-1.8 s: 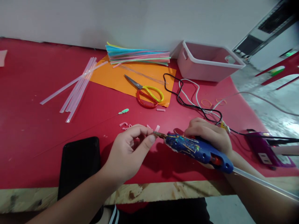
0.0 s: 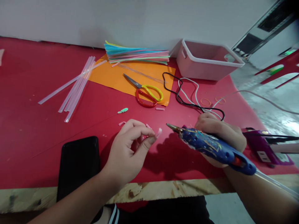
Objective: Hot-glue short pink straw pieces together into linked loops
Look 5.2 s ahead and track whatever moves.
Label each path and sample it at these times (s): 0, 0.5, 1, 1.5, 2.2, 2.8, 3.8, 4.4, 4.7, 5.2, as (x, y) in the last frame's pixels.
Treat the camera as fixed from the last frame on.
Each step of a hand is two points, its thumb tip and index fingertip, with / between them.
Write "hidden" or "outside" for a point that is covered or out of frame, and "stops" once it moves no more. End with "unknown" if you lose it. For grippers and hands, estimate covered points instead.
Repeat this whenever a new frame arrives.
blue hot glue gun: (200, 150) (200, 152) (202, 152) (205, 150) (201, 151) (199, 149) (210, 149) (203, 154) (203, 151) (203, 154)
left hand: (152, 136)/(155, 139) (154, 136)/(155, 138) (156, 137)/(157, 141) (159, 140)/(159, 146) (149, 134)/(152, 136) (149, 135)/(153, 136) (150, 136)/(153, 136) (154, 139)/(157, 141) (154, 140)/(158, 143) (152, 138)/(156, 140)

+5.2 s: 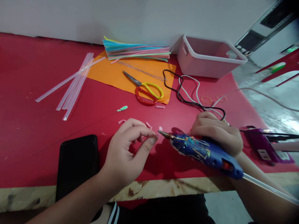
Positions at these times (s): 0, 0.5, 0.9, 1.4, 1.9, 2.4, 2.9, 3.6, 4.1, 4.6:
blue hot glue gun: (205, 152) (182, 133) (172, 132) stops
curved pink straw piece: (159, 130) (159, 131) (167, 140) (169, 145) (171, 143) (166, 140) (166, 145) (164, 147) (165, 144) (168, 143)
left hand: (152, 136)/(156, 138) (150, 135)/(154, 137) (158, 143)/(163, 149) (169, 152)/(165, 156) (163, 148)/(161, 145) (159, 143)/(160, 147) (165, 149)/(163, 155) (162, 154)/(158, 159) (160, 150)/(158, 155) (161, 150)/(160, 156)
right hand: (196, 139)/(188, 137) (189, 134)/(181, 126) (194, 127)/(186, 127) (172, 145)/(173, 143) (176, 144)/(180, 150) (169, 148)/(174, 145) (167, 144)/(169, 144) (168, 147)/(168, 149) (170, 152)/(173, 154) (171, 141)/(175, 146)

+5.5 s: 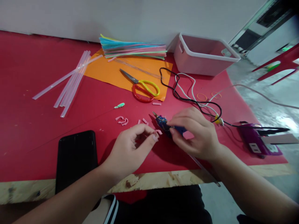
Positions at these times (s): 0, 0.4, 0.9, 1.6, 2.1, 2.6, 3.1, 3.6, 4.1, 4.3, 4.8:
blue hot glue gun: (169, 129) (170, 131) (206, 128) (190, 139) (185, 141) (182, 142) stops
curved pink straw piece: (159, 132) (148, 120) (140, 117) (150, 124) (148, 124) stops
left hand: (157, 134)/(156, 140) (148, 123)/(145, 134) (143, 121)/(145, 126) (148, 129)/(145, 142) (147, 130)/(144, 142) (145, 132)/(143, 141) (144, 132)/(144, 139) (143, 132)/(142, 140) stops
right hand: (174, 129)/(168, 127) (188, 132)/(170, 124) (184, 126)/(185, 123) (176, 140)/(173, 136) (175, 137)/(172, 137) (174, 136)/(170, 135) (172, 136)/(169, 135) (173, 136)/(168, 133) (174, 133)/(168, 131) stops

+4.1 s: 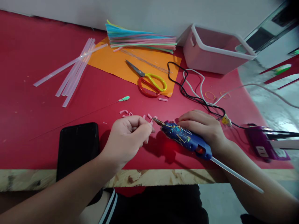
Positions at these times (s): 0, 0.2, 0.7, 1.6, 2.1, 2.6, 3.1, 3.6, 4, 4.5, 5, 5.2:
blue hot glue gun: (187, 139) (188, 139) (189, 140) (189, 140) (203, 132) (220, 116) (211, 131) (211, 131) (213, 131) (217, 129) stops
curved pink straw piece: (153, 119) (154, 120) (154, 119) (153, 119) (159, 119) (177, 146) (182, 157) (183, 156) (183, 157) (179, 148) (175, 143) (175, 141)
left hand: (149, 129)/(147, 137) (149, 129)/(147, 137) (149, 129)/(146, 135) (149, 130)/(144, 136) (155, 126)/(157, 132) (158, 142)/(174, 144) (165, 148)/(175, 148) (168, 146)/(174, 150) (166, 146)/(172, 150) (163, 141)/(171, 146) (163, 139)/(174, 145) (162, 138)/(173, 144)
right hand: (181, 130)/(174, 128) (182, 130)/(176, 129) (182, 130)/(175, 129) (182, 131)/(175, 129) (187, 127)/(185, 126) (222, 138)/(195, 130) (207, 153)/(189, 134) (204, 152)/(189, 135) (204, 150)/(191, 135) (200, 144)/(192, 135) (204, 147)/(192, 135) (204, 147)/(191, 136)

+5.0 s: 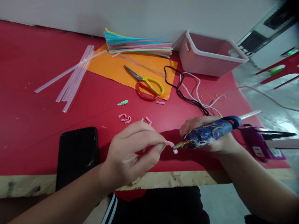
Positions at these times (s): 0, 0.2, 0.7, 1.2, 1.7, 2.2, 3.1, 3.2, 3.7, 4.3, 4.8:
blue hot glue gun: (211, 133) (211, 134) (210, 135) (175, 126) (170, 127) stops
curved pink straw piece: (171, 146) (171, 144) (169, 140) (162, 127) (171, 142) (172, 144) (173, 150) (174, 151) (173, 142) (174, 146) (170, 147)
left hand: (159, 142)/(170, 148) (159, 141)/(169, 147) (157, 138)/(165, 144) (155, 132)/(156, 138) (164, 143)/(166, 147) (165, 143)/(168, 146) (166, 151)/(169, 156) (167, 151)/(170, 157) (165, 144)/(167, 151) (165, 149)/(168, 157) (163, 149)/(165, 158)
right hand: (200, 148)/(188, 137) (199, 149)/(188, 138) (198, 146)/(190, 136) (192, 124)/(176, 120) (173, 147)/(173, 143) (175, 148)/(173, 140) (177, 151)/(176, 153) (179, 151)/(178, 154) (176, 151)/(179, 141) (169, 147)/(170, 143) (169, 146)/(174, 147)

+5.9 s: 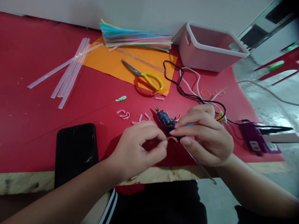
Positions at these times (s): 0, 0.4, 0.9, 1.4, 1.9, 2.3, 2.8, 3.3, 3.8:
curved pink straw piece: (172, 138) (171, 141) (171, 141) (169, 138) (168, 138) (170, 139) (121, 117) stops
short pink straw piece: (160, 98) (160, 98) (160, 98) (160, 98) (160, 98) (160, 98) (160, 98) (159, 97) (156, 108)
left hand: (162, 142)/(163, 149) (163, 143)/(164, 150) (164, 144)/(165, 149) (161, 141)/(161, 148) (161, 138)/(161, 148) (152, 133)/(157, 139) (115, 117)/(115, 121) (109, 110)/(112, 111) (142, 113)/(140, 107)
right hand: (180, 140)/(172, 135) (178, 144)/(171, 139) (174, 148)/(171, 140) (173, 152)/(171, 137) (172, 138)/(172, 137) (205, 107)/(201, 118) (184, 104)/(179, 103) (163, 96)/(160, 97) (160, 103)/(157, 108)

